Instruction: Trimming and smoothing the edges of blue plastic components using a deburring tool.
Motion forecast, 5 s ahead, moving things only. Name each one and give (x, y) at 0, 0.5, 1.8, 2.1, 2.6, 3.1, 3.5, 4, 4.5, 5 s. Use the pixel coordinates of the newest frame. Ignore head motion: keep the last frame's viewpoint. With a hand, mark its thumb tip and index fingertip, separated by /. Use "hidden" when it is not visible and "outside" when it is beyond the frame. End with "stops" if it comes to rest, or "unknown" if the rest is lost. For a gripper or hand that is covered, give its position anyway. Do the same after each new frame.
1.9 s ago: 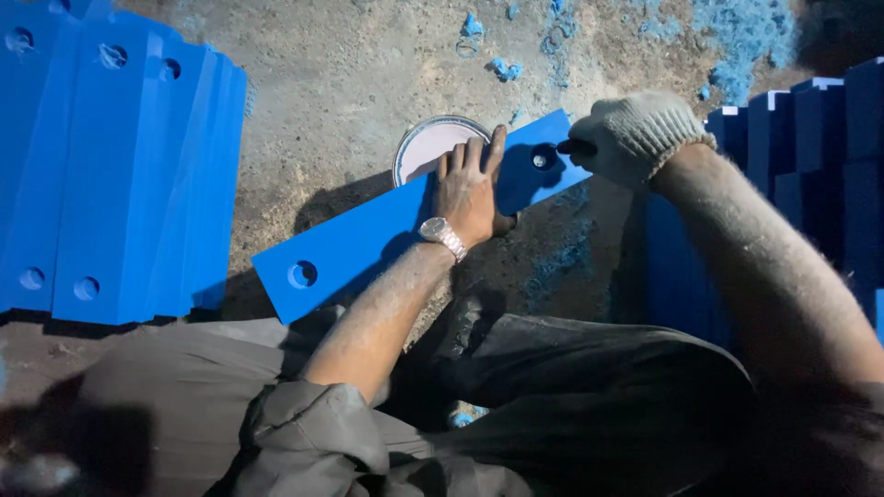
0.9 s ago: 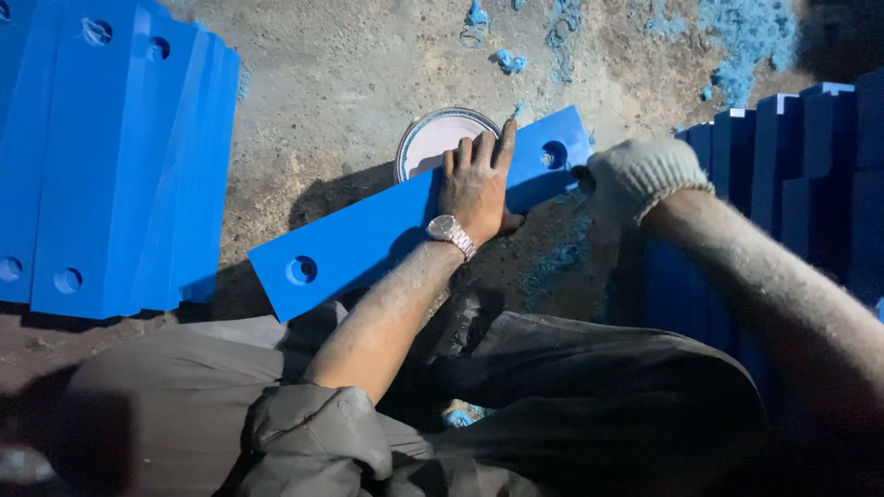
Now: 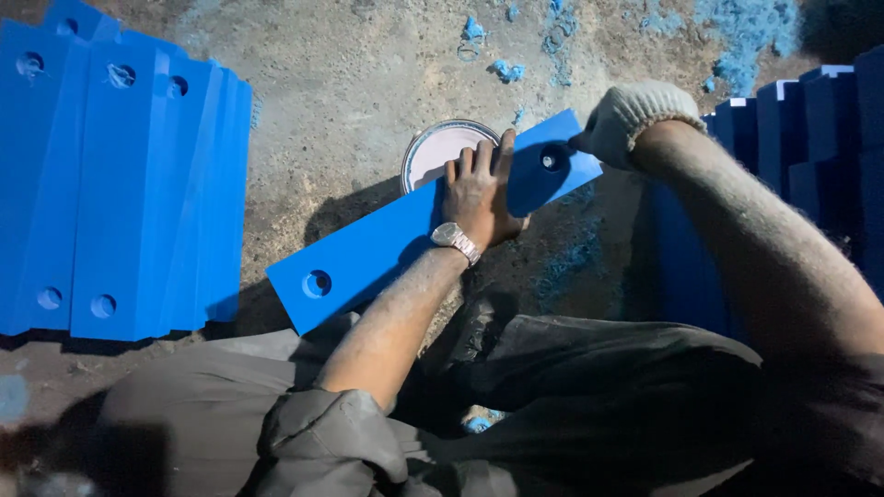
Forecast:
deburring tool: (576, 144) (675, 144) outside outside outside outside (553, 200) (478, 192) (504, 186) (572, 159)
blue plastic plate with two holes: (434, 221) (456, 221) outside outside outside outside hidden hidden hidden hidden
blue plastic plate with two holes: (117, 192) (117, 192) (117, 192) (117, 192) (117, 192) (117, 192) (117, 192) (143, 237) (201, 239) (318, 277)
left hand: (524, 225)/(509, 123) (483, 257)/(501, 148) (869, 328)/outside (785, 344)/(759, 305) outside/(831, 259) (668, 223)/(654, 208) (468, 169)/(453, 155) (195, 237)/(106, 217) (209, 239)/(205, 226) (349, 269)/(330, 197)
right hand: (590, 137)/(604, 153) (682, 153)/(688, 158) outside outside outside outside (557, 225)/(580, 221) (482, 214)/(483, 212) (507, 205)/(513, 209) (577, 186)/(598, 186)

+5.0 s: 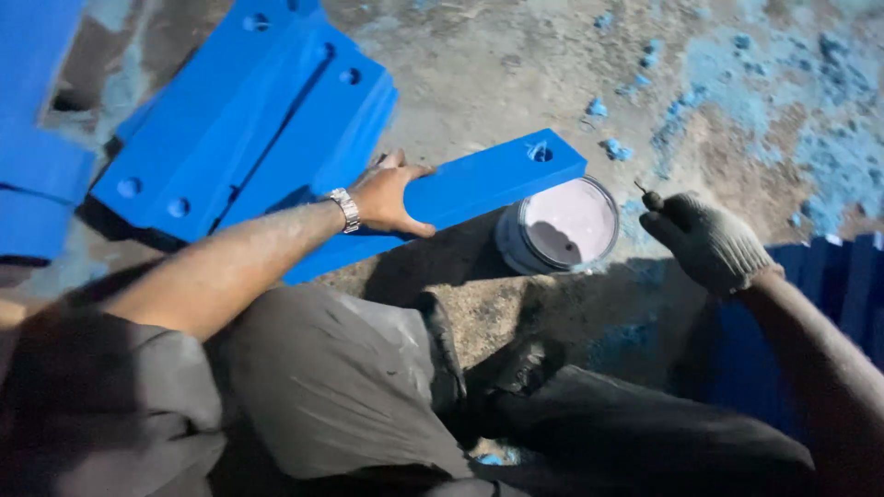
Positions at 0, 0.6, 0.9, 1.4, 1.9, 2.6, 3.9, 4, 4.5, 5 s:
deburring tool: (652, 200) (682, 223) (702, 198) (705, 237) (682, 223) hidden (738, 217) (732, 220) (714, 238) (707, 215)
blue plastic plate with two holes: (428, 204) (598, 209) (625, 206) (621, 201) (600, 199) (599, 200) (615, 218) (631, 222) (635, 199) (621, 196)
left hand: (428, 234)/(432, 171) (500, 253)/(566, 213) (547, 266)/(594, 207) (585, 262)/(626, 177) (588, 264)/(627, 179) (592, 271)/(626, 180) (623, 309)/(621, 286) (637, 277)/(633, 235) (585, 259)/(624, 188) (576, 247)/(615, 174)
right hand: (650, 224)/(669, 231) (664, 239)/(680, 225) (692, 219)/(710, 217) (711, 246)/(709, 232) (699, 233)/(705, 221) (688, 328)/(690, 305) (734, 219)/(742, 223) (736, 224)/(739, 219) (724, 247)/(727, 233) (716, 228)/(716, 211)

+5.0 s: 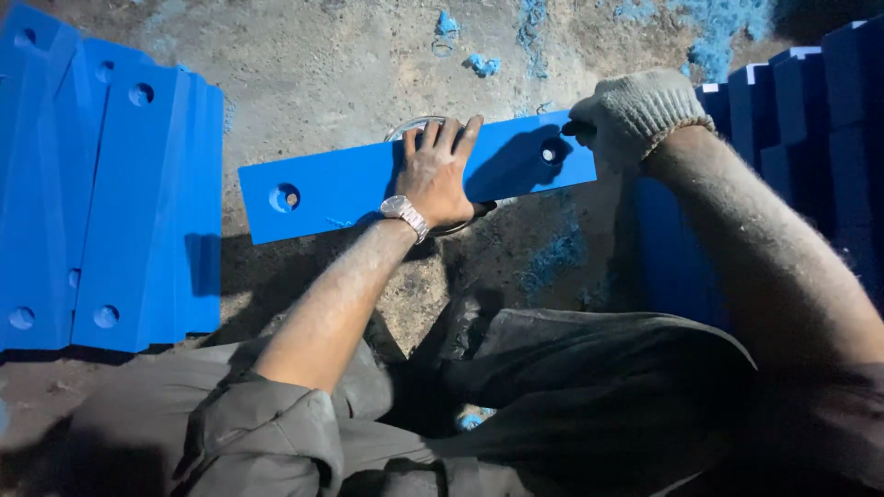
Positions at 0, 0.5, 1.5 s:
deburring tool: (573, 128) (580, 170) (581, 148)
left hand: (467, 202)/(476, 115) (475, 204)/(481, 115) (494, 206)/(489, 116)
right hand: (584, 139)/(580, 122) (588, 187)/(607, 185) (625, 158)/(621, 130)

